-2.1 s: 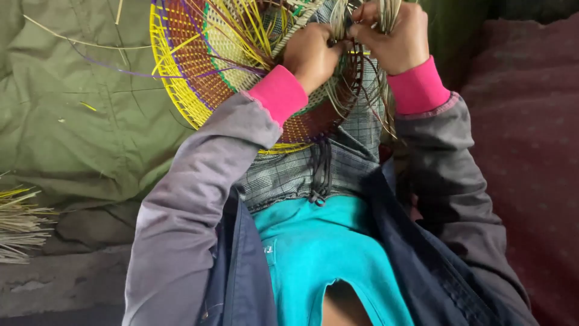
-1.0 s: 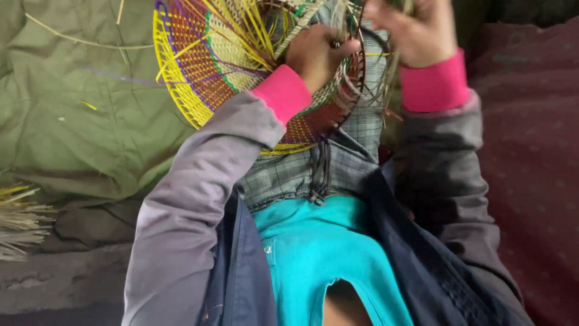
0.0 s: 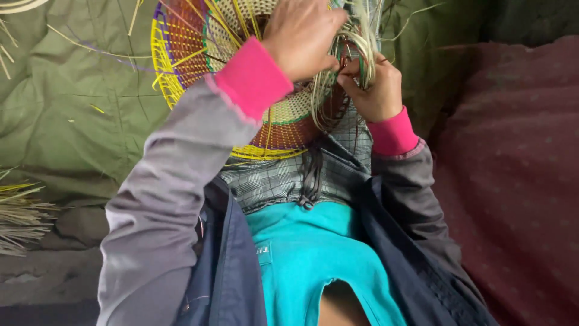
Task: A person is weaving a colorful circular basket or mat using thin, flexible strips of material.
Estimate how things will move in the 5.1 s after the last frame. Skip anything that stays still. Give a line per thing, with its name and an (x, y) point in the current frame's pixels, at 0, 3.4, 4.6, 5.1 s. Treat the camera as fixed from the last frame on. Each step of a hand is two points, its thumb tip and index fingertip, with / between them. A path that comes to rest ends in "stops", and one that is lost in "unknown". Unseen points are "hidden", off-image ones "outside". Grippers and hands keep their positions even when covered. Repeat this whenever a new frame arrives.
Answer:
right hand: (344, 81)/(345, 76) (349, 104)/(348, 93) (375, 90)/(367, 81) (328, 100)/(351, 61)

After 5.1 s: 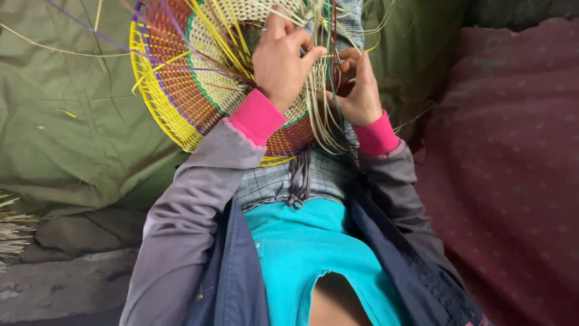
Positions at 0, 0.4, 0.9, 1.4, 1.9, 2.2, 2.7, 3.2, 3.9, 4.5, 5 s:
colorful round woven basket: (238, 56) (242, 58) (238, 68) (240, 67) (250, 71) (241, 70) (252, 65) (246, 62) (247, 59) (248, 62) (252, 61)
left hand: (321, 52)/(304, 55) (309, 73)/(296, 67) (294, 72)/(286, 72) (291, 69)/(285, 71) (320, 107)/(292, 94) (309, 88)/(290, 92) (311, 79)/(299, 84) (342, 62)/(322, 48) (340, 55)/(323, 57) (362, 40)/(365, 30) outside
right hand: (319, 98)/(341, 58) (320, 76)/(325, 60) (324, 62)/(324, 52) (312, 75)/(306, 58) (307, 104)/(314, 81) (316, 83)/(312, 77) (320, 111)/(317, 107) (310, 145)/(309, 137) (335, 91)/(338, 79) (328, 95)/(331, 79) (381, 109)/(384, 96)

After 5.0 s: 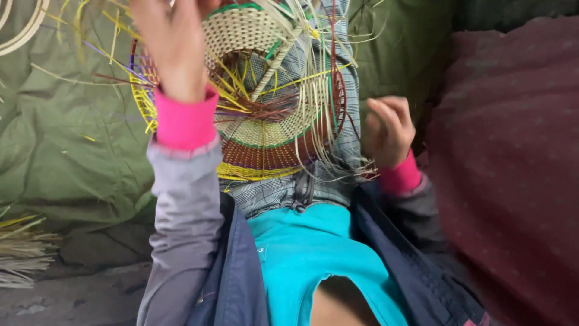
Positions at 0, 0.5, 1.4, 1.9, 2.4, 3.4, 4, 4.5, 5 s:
colorful round woven basket: (238, 77) (229, 81) (233, 76) (227, 78) (215, 74) (232, 86) (229, 80) (226, 81) (208, 94)
left hand: outside (301, 93)/(321, 70) (306, 86)/(326, 64) (318, 74)/(315, 75) (308, 75)/(302, 74) (354, 11)/(367, 9) (303, 47)/(315, 59) (308, 60)/(307, 66) (391, 17)/(396, 38)
right hand: (369, 115)/(369, 102) (332, 85)/(332, 73) (340, 60)/(339, 62) (333, 67)/(335, 65) (330, 82)/(329, 75) (334, 33)/(328, 36) (330, 41)/(325, 39) (318, 66)/(317, 48) (324, 73)/(321, 67)

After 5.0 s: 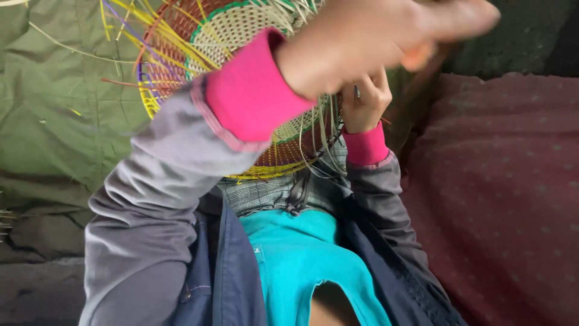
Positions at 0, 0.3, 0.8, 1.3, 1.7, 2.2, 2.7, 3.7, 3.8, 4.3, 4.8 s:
colorful round woven basket: (242, 79) (242, 78) (248, 78) (256, 78) (258, 77) (257, 87) (257, 81) (251, 87) (248, 88) (245, 89) (256, 85)
left hand: (455, 28)/(451, 49) (371, 48)/(364, 62) (326, 63)/(327, 77) (338, 63)/(338, 65) (406, 9)/(438, 5) (337, 65)/(346, 61) (343, 62)/(346, 69) (334, 117)/(340, 119) (354, 98)/(363, 104) (447, 103)/(458, 104) (327, 68)/(341, 58)
right hand: (347, 82)/(346, 75) (342, 74)/(340, 54) (345, 75)/(338, 59) (346, 77)/(357, 48) (352, 78)/(352, 62) (347, 75)/(350, 53) (351, 71)/(351, 50) (347, 80)/(362, 53) (353, 77)/(353, 60) (345, 73)/(345, 64) (351, 79)/(341, 51)

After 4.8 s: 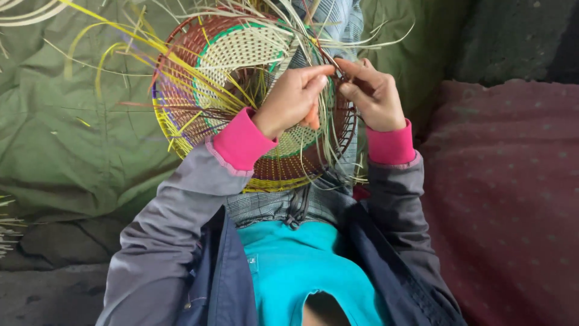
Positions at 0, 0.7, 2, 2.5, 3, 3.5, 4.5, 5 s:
colorful round woven basket: (254, 98) (246, 98) (248, 95) (240, 95) (239, 99) (239, 100) (248, 95) (251, 98)
left hand: (321, 80)/(335, 71) (342, 78)/(337, 87) (284, 107)/(293, 99) (305, 103)/(294, 100) (300, 99)/(290, 112) (294, 103)/(292, 112) (299, 101)/(297, 106) (297, 106)/(304, 104)
right hand: (345, 91)/(335, 64) (349, 98)/(350, 65) (337, 105)/(343, 89) (334, 106)/(336, 88) (333, 105)/(334, 88) (333, 109)/(335, 93) (307, 122)/(305, 126) (325, 69)/(315, 69)

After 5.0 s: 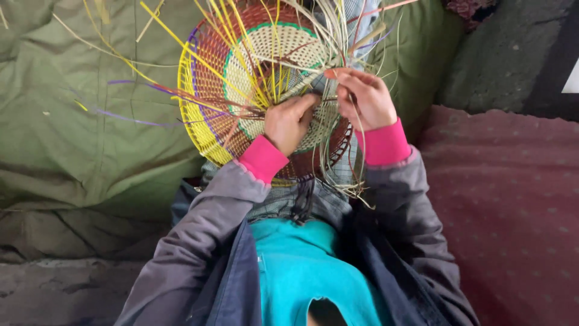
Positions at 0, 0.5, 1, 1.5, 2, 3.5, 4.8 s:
left hand: (310, 106)/(318, 105) (310, 114)/(323, 100) (313, 105)/(325, 96) (314, 113)/(331, 99) (317, 113)/(328, 110) (312, 113)/(327, 99) (322, 130)/(330, 106)
right hand: (344, 74)/(333, 72) (352, 56)/(339, 51) (334, 88)/(336, 85) (313, 143)/(315, 146) (327, 124)/(326, 124) (340, 100)/(336, 96) (301, 168)/(305, 165)

